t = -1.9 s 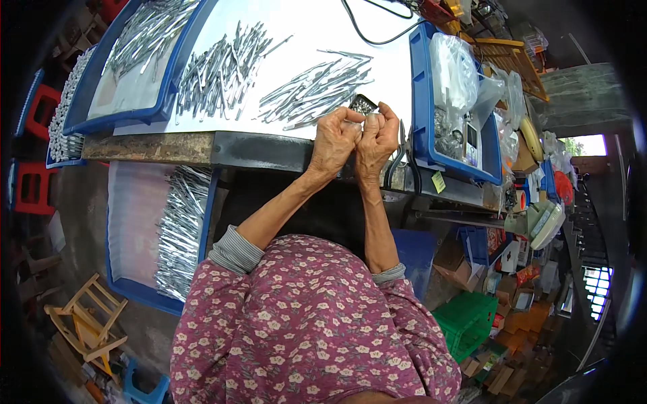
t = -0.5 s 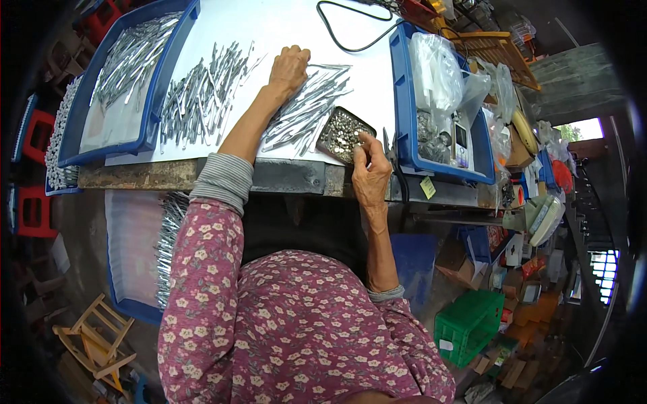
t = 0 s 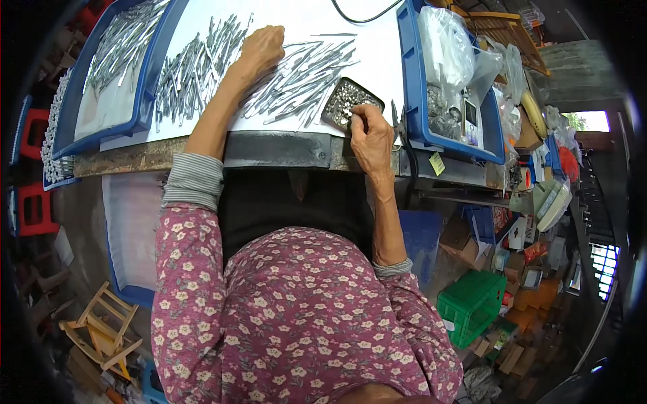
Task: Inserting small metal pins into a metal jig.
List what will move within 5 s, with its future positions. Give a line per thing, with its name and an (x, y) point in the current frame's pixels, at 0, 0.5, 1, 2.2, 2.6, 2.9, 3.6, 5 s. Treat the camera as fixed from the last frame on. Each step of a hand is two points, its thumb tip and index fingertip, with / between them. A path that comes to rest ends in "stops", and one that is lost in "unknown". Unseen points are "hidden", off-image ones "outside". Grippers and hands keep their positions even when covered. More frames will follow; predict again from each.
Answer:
thin silver metal strip: hidden hidden hidden (338, 98) (343, 104) (344, 104) (346, 106) (346, 112)
left hand: (277, 40)/(275, 42) (280, 46)/(279, 43) (277, 51)/(276, 41) (334, 109)/(338, 103) (337, 116)/(343, 110) (338, 115)/(342, 112) (337, 117)/(338, 114) (338, 112)/(338, 110)
right hand: (358, 116)/(357, 112) (344, 115)/(344, 115) (340, 112)/(349, 116) (358, 108)/(355, 100) (354, 108)/(352, 103) (353, 109)/(352, 106) (351, 110)/(355, 108) (360, 111)/(364, 101)

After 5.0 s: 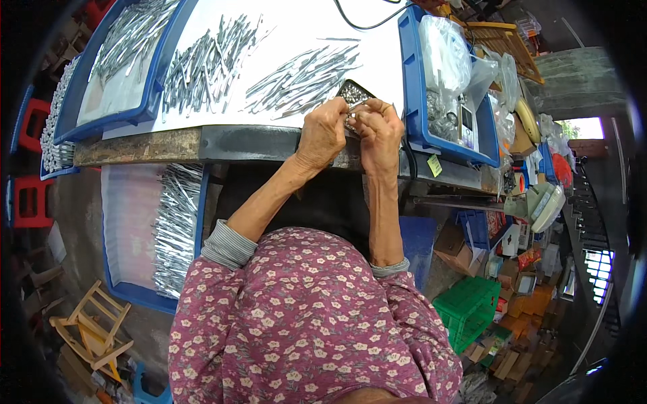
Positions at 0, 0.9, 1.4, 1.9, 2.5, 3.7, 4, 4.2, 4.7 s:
thin silver metal strip: (352, 112) (354, 111) (338, 106) (337, 103) (341, 99) (351, 102) stops
left hand: (344, 112)/(344, 110) (341, 118)/(345, 116) (330, 107)/(335, 106) (331, 111)/(330, 107) (336, 107)/(338, 102) (342, 112)/(347, 108) (340, 110)/(345, 107) (341, 109)/(345, 104) (340, 106)/(344, 99)
right hand: (365, 112)/(368, 102) (357, 113)/(367, 102) (361, 107)/(360, 102) (345, 107)/(351, 107) (354, 108)/(355, 105) (354, 109)/(367, 98) (355, 107)/(366, 96) (355, 105)/(365, 94) (355, 102)/(360, 95)

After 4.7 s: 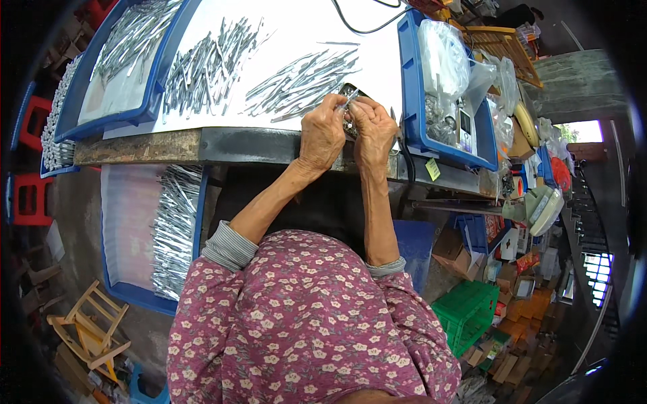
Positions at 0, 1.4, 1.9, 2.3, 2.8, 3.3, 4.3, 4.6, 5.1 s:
thin silver metal strip: (349, 101) (348, 100) (338, 108) (337, 107) (335, 114) (340, 110) (327, 107) (343, 103) (346, 100)
left hand: (340, 108)/(344, 102) (340, 111)/(345, 107) (330, 113)/(334, 104) (329, 107)/(331, 102) (333, 113)/(335, 107) (331, 114)/(334, 108) (315, 113)/(320, 107) (333, 108)/(337, 103) (337, 108)/(341, 103)
right hand: (354, 105)/(359, 98) (359, 106)/(361, 102) (346, 115)/(344, 112) (346, 114)/(346, 113) (343, 111)/(343, 110) (344, 112)/(352, 107) (333, 111)/(335, 105) (350, 105)/(353, 101) (350, 107)/(355, 103)

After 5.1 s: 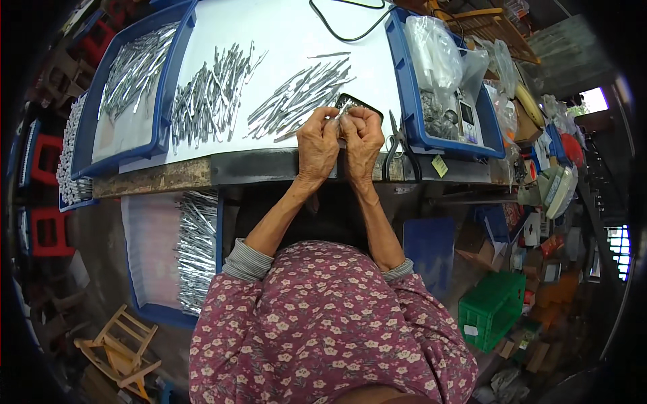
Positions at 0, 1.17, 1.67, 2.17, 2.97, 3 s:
left hand: (334, 120)/(338, 115) (342, 125)/(348, 119) (343, 124)/(347, 117) (337, 122)/(342, 117) (318, 100)/(321, 97) (308, 92)/(311, 88)
right hand: (346, 117)/(351, 113) (365, 109)/(355, 116) (364, 110)/(355, 107) (346, 115)/(357, 101) (356, 113)/(360, 97) (355, 117)/(360, 100)

